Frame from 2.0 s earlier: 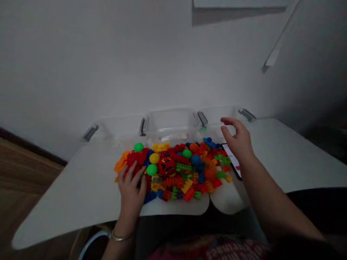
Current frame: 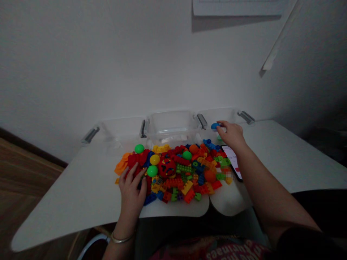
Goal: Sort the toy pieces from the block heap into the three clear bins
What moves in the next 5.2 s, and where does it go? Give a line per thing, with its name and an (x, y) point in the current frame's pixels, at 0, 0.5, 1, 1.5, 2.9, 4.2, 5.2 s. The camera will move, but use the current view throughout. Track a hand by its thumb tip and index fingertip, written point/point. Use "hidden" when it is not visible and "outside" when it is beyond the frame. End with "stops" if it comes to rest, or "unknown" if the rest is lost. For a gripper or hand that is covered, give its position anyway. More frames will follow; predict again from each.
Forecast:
blue ball: (215, 126) (216, 136) stops
green ball: (187, 155) (187, 155) (187, 155) (186, 154) (199, 144) (226, 134) (226, 134)
right hand: (217, 127)/(217, 123) (218, 127)/(216, 124) (192, 159)/(187, 149) (187, 165)/(182, 158) (200, 148)/(198, 139) (220, 128)/(218, 124) (195, 155)/(191, 146)

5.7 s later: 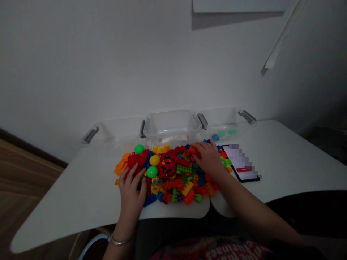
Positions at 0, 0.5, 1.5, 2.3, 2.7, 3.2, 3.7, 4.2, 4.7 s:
orange ball: (194, 149) (226, 122) (218, 142) stops
orange ball: (209, 177) (209, 177) (209, 177) (210, 176) (211, 172) (235, 142) (230, 139) (224, 135) (224, 135)
left hand: (143, 178)/(145, 170) (143, 178)/(145, 170) (144, 178)/(145, 170) (144, 179)/(146, 170) (144, 179)/(145, 169) (144, 179)/(145, 170) (143, 180)/(145, 171) (146, 183)/(144, 169) (153, 177)/(150, 164)
right hand: (194, 154)/(190, 146) (222, 125)/(227, 117) (218, 136)/(214, 132) (212, 183)/(204, 173) (211, 178)/(207, 168) (230, 145)/(235, 136) (220, 126)/(218, 127) (221, 143)/(220, 134) (211, 167)/(209, 156)

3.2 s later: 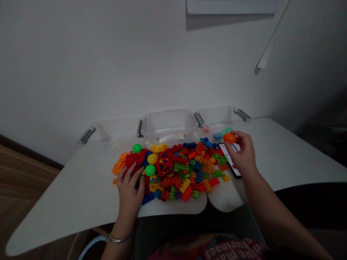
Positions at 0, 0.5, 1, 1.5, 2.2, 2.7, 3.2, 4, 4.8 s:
orange ball: (230, 138) (225, 135) (218, 130) stops
green ball: (150, 170) (150, 170) (150, 170) (151, 171) (146, 169) (187, 179) (229, 129) (204, 137) (204, 137)
left hand: (143, 177)/(144, 168) (142, 179)/(144, 170) (145, 181)/(143, 168) (152, 175)/(149, 162) (149, 173)/(140, 164) (185, 185)/(187, 175) (151, 183)/(148, 170) (150, 180)/(153, 173) (147, 173)/(150, 160)
right hand: (226, 142)/(230, 133) (216, 124)/(215, 125) (218, 140)/(217, 131) (208, 163)/(206, 153) (205, 170)/(201, 159) (187, 186)/(184, 171) (222, 132)/(228, 123) (214, 127)/(211, 128) (206, 169)/(201, 161)

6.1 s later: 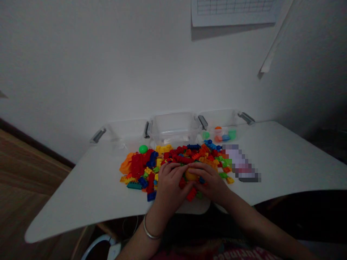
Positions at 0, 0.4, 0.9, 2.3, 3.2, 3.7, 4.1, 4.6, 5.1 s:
yellow ball: (191, 174) (228, 132) (215, 127) hidden (209, 136) stops
green ball: (143, 149) (143, 149) (143, 149) (149, 147) (153, 146) (152, 145) (150, 146) (183, 156) (202, 154)
left hand: (193, 180)/(190, 167) (157, 170)/(155, 158) (147, 167)/(143, 156) (149, 150)/(147, 144) (153, 147)/(152, 143) (152, 148)/(153, 142) (151, 148)/(152, 142) (181, 163)/(184, 159) (161, 164)/(155, 153)
right hand: (192, 181)/(187, 172) (226, 137)/(229, 127) (218, 127)/(217, 125) (213, 145)/(210, 138) (208, 162)/(204, 156) (208, 165)/(203, 157) (208, 165)/(203, 157) (198, 168)/(195, 155) (202, 159)/(204, 148)

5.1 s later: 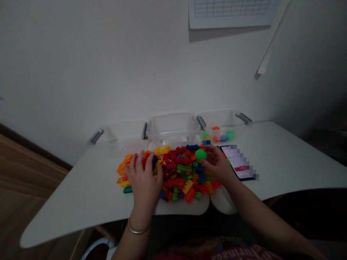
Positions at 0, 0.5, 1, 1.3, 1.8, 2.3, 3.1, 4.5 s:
green ball: (201, 155) (227, 124) (210, 137) (210, 137) (210, 137) (210, 137) hidden hidden
round red toy: (169, 168) (169, 168) (169, 168) (169, 168) (167, 163) (165, 156) hidden (217, 126)
left hand: (159, 165)/(154, 154) (153, 167)/(146, 158) (154, 170)/(153, 161) (167, 173)/(163, 157) (170, 168)/(165, 153) (159, 159)/(161, 148) (168, 176)/(169, 159) (167, 179)/(169, 172)
right hand: (200, 160)/(202, 149) (225, 126)/(226, 119) (218, 128)/(214, 127) (215, 134)/(212, 128) (200, 160)/(195, 152) (194, 165)/(190, 156) unknown

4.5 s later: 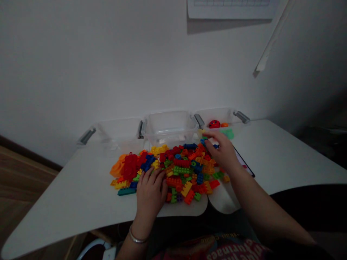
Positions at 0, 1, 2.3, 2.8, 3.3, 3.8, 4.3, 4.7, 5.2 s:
long flat red piece: (182, 163) (190, 167) (193, 171) (124, 128) (134, 148) stops
left hand: (164, 181)/(166, 173) (162, 183)/(166, 171) (188, 177)/(191, 167) (124, 132)/(121, 128) (130, 136)/(131, 138) (144, 145)/(144, 143) (154, 151)/(153, 147) (154, 152)/(154, 146) (156, 150)/(158, 146)
right hand: (206, 141)/(201, 135) (198, 171)/(194, 166) (201, 176)/(200, 173) (207, 176)/(203, 172) (206, 176)/(201, 172) stops

